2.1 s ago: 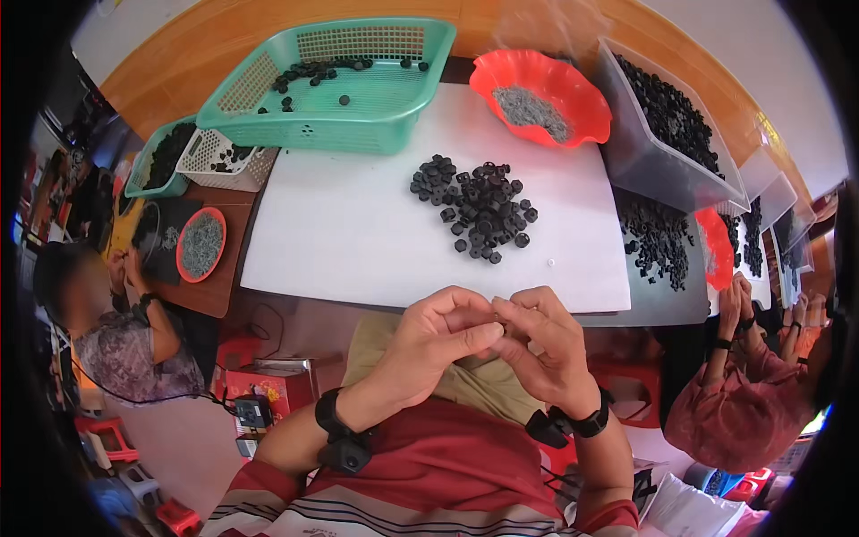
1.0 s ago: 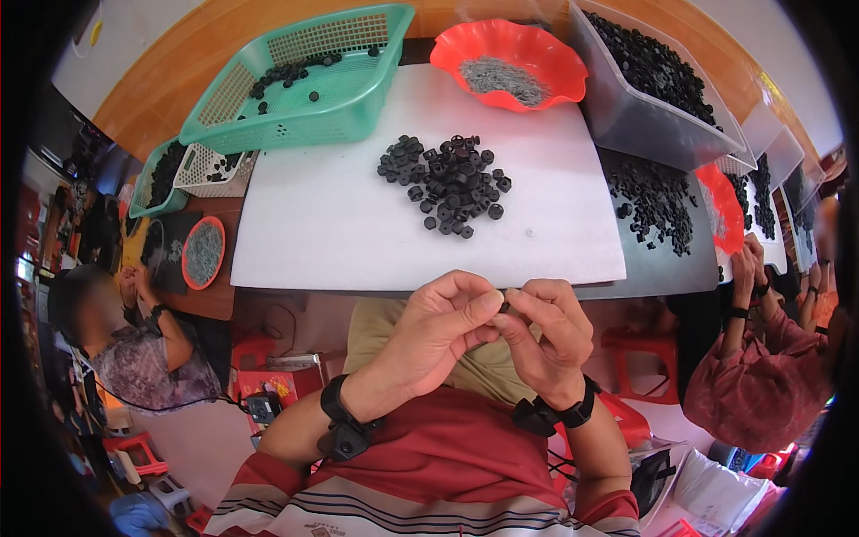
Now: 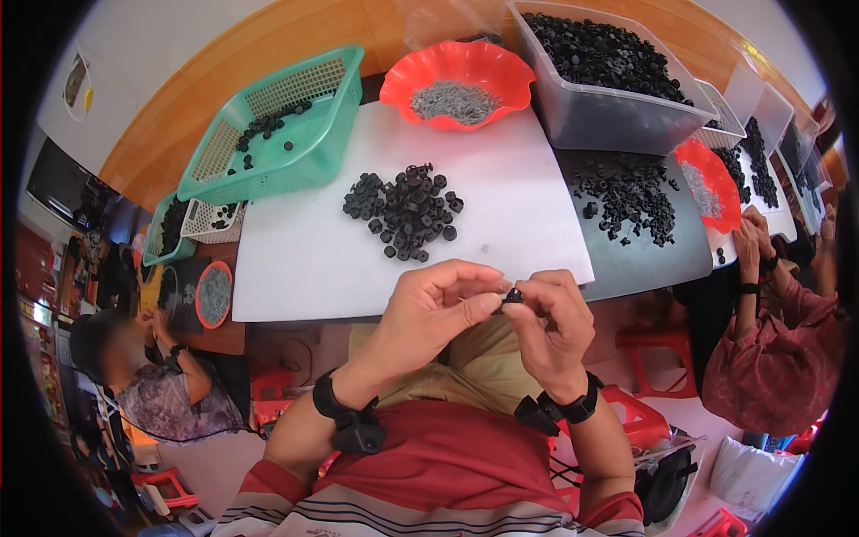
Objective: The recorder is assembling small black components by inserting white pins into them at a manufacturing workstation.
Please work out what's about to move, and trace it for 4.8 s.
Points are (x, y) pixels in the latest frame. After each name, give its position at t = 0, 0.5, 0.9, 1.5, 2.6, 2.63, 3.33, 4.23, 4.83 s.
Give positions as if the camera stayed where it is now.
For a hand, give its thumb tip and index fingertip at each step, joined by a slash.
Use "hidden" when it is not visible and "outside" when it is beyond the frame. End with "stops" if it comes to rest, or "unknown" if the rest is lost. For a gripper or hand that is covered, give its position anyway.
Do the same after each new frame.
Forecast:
small black plastic component: (513, 295) (508, 307) (517, 294) (530, 290) (519, 289) (519, 290) (498, 301) (496, 305) (495, 308)
thin silvery-white pin: (505, 295) (507, 292) (509, 289) (521, 286) (510, 286) (510, 286) (490, 298) hidden hidden
left hand: (490, 295)/(496, 276) (490, 304)/(500, 296) (475, 277)/(471, 256) (451, 250)/(450, 241) (469, 288)/(482, 272) (470, 289)/(483, 273) (460, 291)/(477, 276) (470, 304)/(484, 290) (475, 310)/(488, 293)
right hand: (502, 305)/(518, 287) (494, 319)/(510, 294) (505, 302)/(523, 283) (518, 298)/(533, 282) (510, 299)/(520, 283) (510, 300)/(520, 283) (492, 310)/(503, 291) (489, 314)/(498, 292) (488, 317)/(498, 297)

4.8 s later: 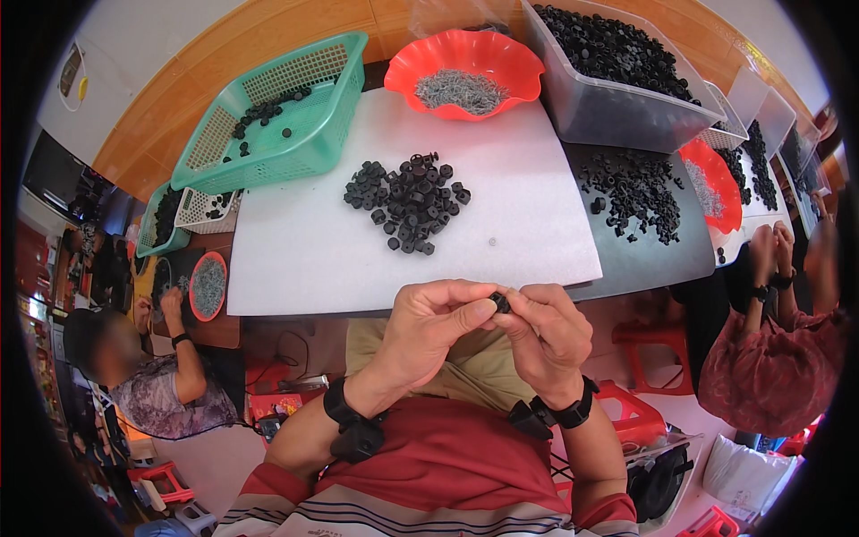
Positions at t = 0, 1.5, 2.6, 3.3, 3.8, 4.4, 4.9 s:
small black plastic component: (503, 305) (510, 323) (459, 334) (427, 319) (422, 305) (304, 168) hidden
small black round cap: (497, 299) (507, 321) (457, 333) (427, 317) (422, 304) (304, 168) hidden
left hand: (483, 306)/(495, 289) (496, 324)/(506, 318) (450, 336)/(450, 318) (424, 329)/(424, 316) (417, 316)/(413, 305) (305, 183)/(293, 171) (379, 234)/(375, 220)
right hand: (496, 314)/(507, 293) (496, 330)/(515, 319) (460, 348)/(453, 320) (486, 211)/(479, 194) (489, 223)/(492, 206) (492, 225)/(492, 208) (483, 227)/(483, 210)

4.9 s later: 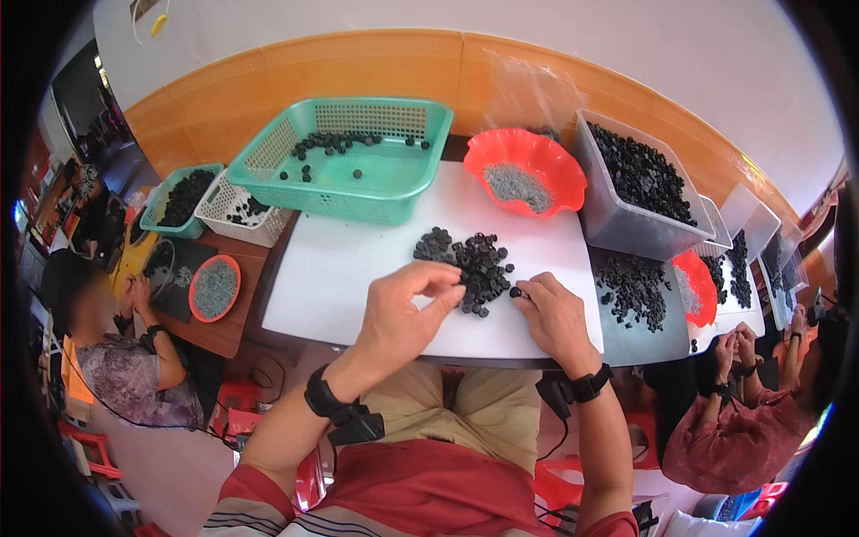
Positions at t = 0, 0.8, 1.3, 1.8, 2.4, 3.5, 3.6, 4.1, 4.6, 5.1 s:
small black plastic component: (515, 291) (511, 359) (495, 349) hidden hidden hidden hidden hidden (499, 359) (494, 348)
thin silvery-white pin: hidden hidden hidden hidden hidden hidden hidden (535, 190) (548, 191) (519, 320)
left hand: (457, 291)/(455, 279) (497, 356)/(506, 352) (487, 353)/(497, 341) (486, 360)/(497, 351) (491, 364)/(504, 354) (493, 363)/(503, 353) (493, 363)/(503, 353) (490, 363)/(502, 352) (490, 364)/(498, 355) (491, 357)/(495, 343)
right hand: (521, 301)/(523, 288) (497, 373)/(515, 355) (518, 334)/(523, 314) (535, 194)/(534, 188) (531, 198)/(529, 193) (536, 191)/(535, 189) (537, 189)/(537, 186) (539, 195)/(540, 189) (550, 198)/(552, 192) (529, 318)/(525, 307)

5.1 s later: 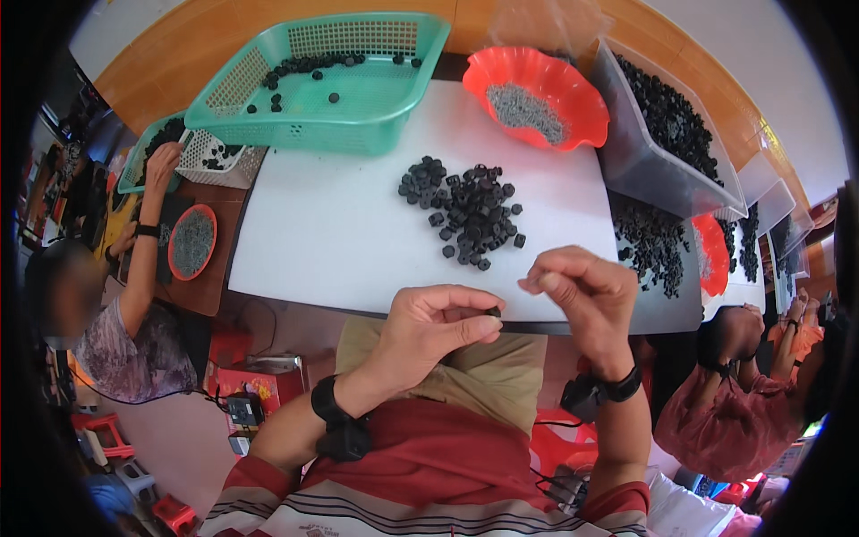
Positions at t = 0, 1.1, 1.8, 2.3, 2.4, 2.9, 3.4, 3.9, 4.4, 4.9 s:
small black plastic component: (493, 313) (507, 334) (521, 334) (523, 332) (525, 333) (527, 332) (565, 315) (576, 322) (582, 319) (556, 319)
small black round cap: (519, 240) (519, 240) (519, 240) (519, 240) (519, 240) (519, 240) (519, 240) (526, 259) (533, 279) (525, 297)
thin silvery-white pin: (525, 283) (510, 331) (521, 332) hidden hidden hidden (557, 308) (568, 316) (575, 312) (547, 313)
left hand: (489, 325)/(494, 306) (500, 342)/(505, 321) (508, 331)/(520, 321) (507, 330)/(522, 314) (508, 327)/(524, 314) (510, 324)/(523, 315) (516, 280)/(521, 260) (504, 252)/(517, 240) (519, 283)/(530, 270) (514, 304)/(524, 286)
right hand: (538, 282)/(534, 267) (509, 351)/(512, 323) (515, 348)/(519, 315) (518, 345)/(528, 324) (519, 344)/(530, 326) (518, 339)/(534, 323) (555, 318)/(571, 307) (568, 325)/(582, 313) (576, 323)/(587, 311) (550, 324)/(562, 309)

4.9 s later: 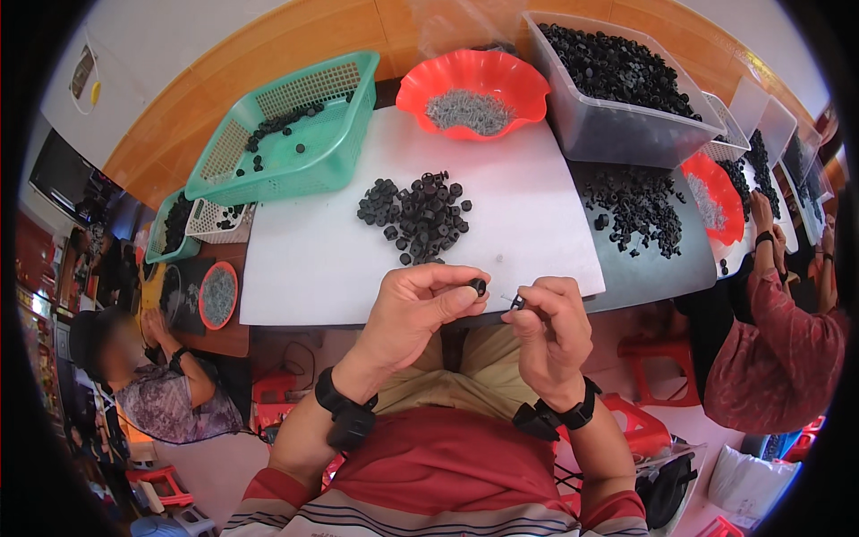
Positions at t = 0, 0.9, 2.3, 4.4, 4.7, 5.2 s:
small black plastic component: (518, 302) (493, 304) (498, 305) (508, 316) (500, 324) (493, 342)
small black round cap: (478, 286) (480, 297) (490, 299) (504, 315) (497, 323) (490, 342)
left hand: (469, 295)/(480, 275) (457, 299)/(475, 279) (473, 304)/(490, 287) (494, 321)/(506, 308) (488, 326)/(495, 311) (479, 341)/(479, 323)
right hand: (513, 309)/(522, 291) (490, 309)/(497, 290) (497, 310)/(501, 289) (500, 322)/(514, 316) (495, 329)/(503, 310) (482, 347)/(483, 330)

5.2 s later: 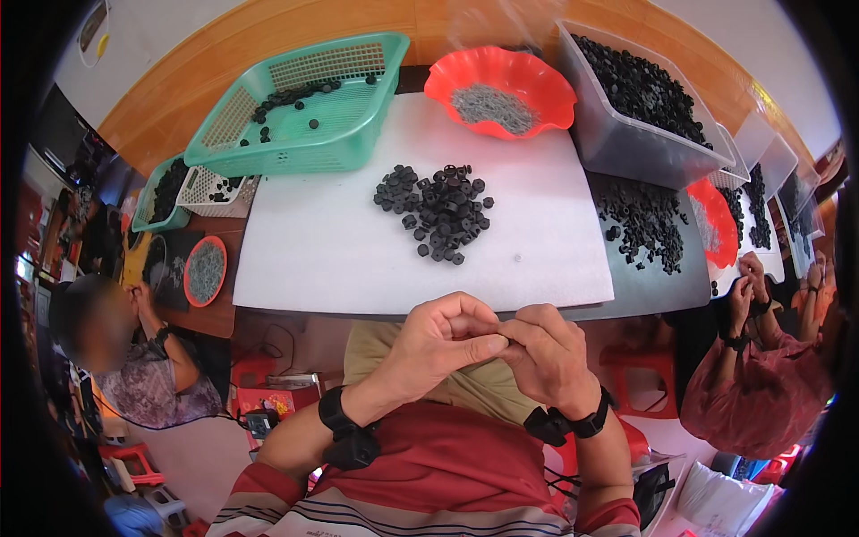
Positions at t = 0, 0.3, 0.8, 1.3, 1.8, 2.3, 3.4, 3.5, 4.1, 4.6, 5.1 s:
small black plastic component: (507, 341) (498, 340) (396, 222) (313, 121) hidden hidden hidden hidden hidden hidden hidden
small black round cap: (506, 341) (496, 340) (396, 222) (313, 121) hidden hidden hidden hidden hidden hidden hidden
small black plastic component: hidden hidden hidden hidden (465, 256) (465, 257) (438, 288) (436, 281) (442, 254) (435, 257) hidden
left hand: (495, 339)/(495, 321) (487, 337)/(487, 321) (468, 338)/(473, 321) (319, 143)/(310, 125) (381, 240)/(375, 221) (398, 256)/(395, 243) (430, 288)/(438, 270) (428, 284)/(435, 267) (438, 267)/(441, 251) (435, 273)/(439, 257) unknown
right hand: (494, 345)/(499, 328) (488, 347)/(492, 325) (477, 347)/(473, 327) (508, 303)/(508, 285) (508, 292)/(510, 278) (476, 271)/(481, 253) (447, 304)/(442, 274) (452, 296)/(446, 266) (528, 124)/(527, 108) (520, 129)/(512, 114) (521, 126)/(521, 117)

